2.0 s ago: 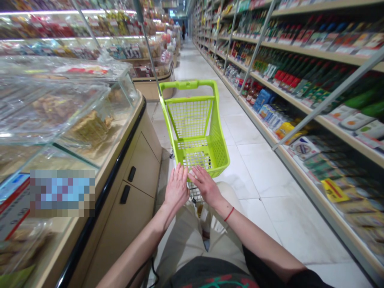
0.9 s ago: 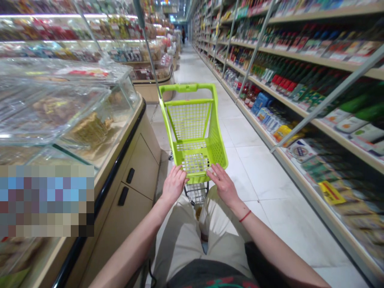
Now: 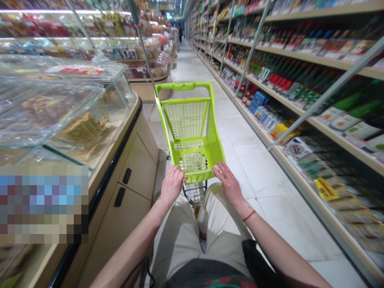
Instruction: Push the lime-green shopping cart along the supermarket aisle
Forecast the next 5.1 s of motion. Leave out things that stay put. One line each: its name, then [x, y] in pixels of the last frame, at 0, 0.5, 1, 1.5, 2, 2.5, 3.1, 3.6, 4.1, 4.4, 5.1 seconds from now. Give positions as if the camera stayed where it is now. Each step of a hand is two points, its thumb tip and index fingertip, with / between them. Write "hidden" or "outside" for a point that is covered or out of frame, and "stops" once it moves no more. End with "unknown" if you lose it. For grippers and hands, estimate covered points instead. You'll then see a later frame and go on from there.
right hand: [225, 180]/[212, 169] [196, 181]/[183, 175] [224, 181]/[211, 169] [205, 182]/[191, 176] [212, 182]/[197, 173] [219, 181]/[203, 172] [192, 183]/[180, 178] [225, 179]/[212, 167] [198, 183]/[184, 176] [221, 179]/[208, 169] [198, 181]/[185, 172]

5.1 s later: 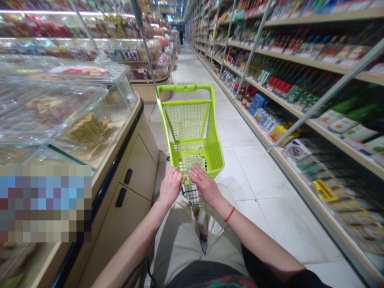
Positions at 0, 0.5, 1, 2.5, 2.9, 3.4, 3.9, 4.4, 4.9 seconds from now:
left hand: [184, 178]/[183, 178] [184, 179]/[183, 177] [182, 180]/[180, 177] [179, 177]/[185, 169] [181, 176]/[181, 173] [181, 175]/[183, 172] stops
right hand: [199, 182]/[187, 173] [216, 180]/[205, 168] [216, 181]/[204, 171] [208, 179]/[196, 170] [208, 180]/[196, 174] [187, 182]/[179, 177] [211, 180]/[201, 177] [195, 183]/[187, 181] [205, 181]/[196, 179]

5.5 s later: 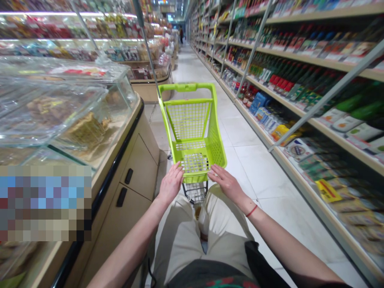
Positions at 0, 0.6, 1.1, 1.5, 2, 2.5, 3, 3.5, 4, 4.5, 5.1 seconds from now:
right hand: [219, 179]/[207, 174] [193, 181]/[183, 172] [220, 176]/[215, 164] [198, 182]/[186, 172] [216, 178]/[209, 166] [197, 181]/[187, 171] [215, 179]/[208, 166] [199, 181]/[189, 173] [199, 181]/[190, 171] [211, 180]/[200, 170] [195, 182]/[186, 173]

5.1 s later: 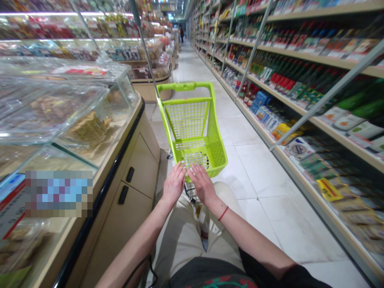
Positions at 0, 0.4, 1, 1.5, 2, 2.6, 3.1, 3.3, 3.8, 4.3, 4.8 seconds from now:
right hand: [196, 180]/[186, 171] [223, 176]/[213, 164] [198, 180]/[187, 171] [213, 178]/[202, 167] [208, 180]/[196, 171] [200, 181]/[189, 172] [220, 178]/[206, 168] [225, 177]/[213, 166] [191, 182]/[180, 174] [225, 176]/[213, 166] [195, 181]/[183, 174]

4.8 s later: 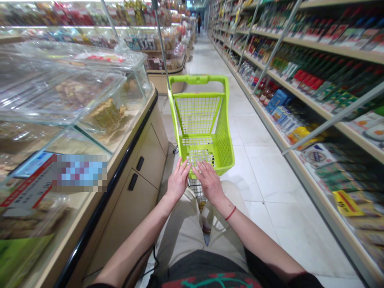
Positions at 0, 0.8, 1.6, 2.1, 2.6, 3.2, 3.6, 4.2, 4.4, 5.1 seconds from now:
left hand: [186, 173]/[193, 163] [186, 173]/[193, 164] [187, 173]/[192, 164] [187, 173]/[192, 165] [187, 173]/[192, 164] [187, 173]/[192, 166] [186, 173]/[192, 164] [187, 173]/[192, 165] [186, 173]/[192, 165] [194, 180]/[200, 166]
right hand: [204, 176]/[192, 168] [220, 177]/[210, 165] [232, 176]/[223, 163] [200, 177]/[189, 168] [229, 174]/[221, 163] [197, 177]/[187, 167] [228, 175]/[219, 164] [197, 177]/[188, 167] [205, 176]/[196, 167] [209, 177]/[199, 167]

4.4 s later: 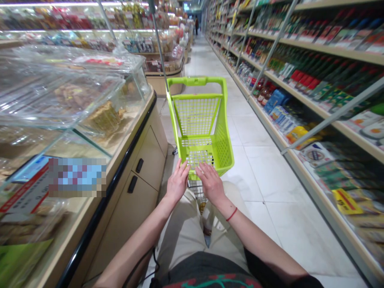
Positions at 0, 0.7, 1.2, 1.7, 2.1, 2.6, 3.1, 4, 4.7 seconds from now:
left hand: [186, 174]/[192, 166] [194, 181]/[200, 168] [194, 178]/[195, 164] [194, 150]/[183, 138] [196, 152]/[186, 140] [193, 154]/[187, 141] [187, 156]/[188, 145] [198, 159]/[197, 157] [192, 169]/[187, 169]
right hand: [205, 177]/[195, 168] [209, 178]/[198, 169] [225, 174]/[218, 165] [227, 177]/[219, 166] [230, 159]/[224, 153] [235, 166]/[226, 158] [230, 150]/[226, 145] [228, 151]/[223, 147] [222, 154]/[211, 153]

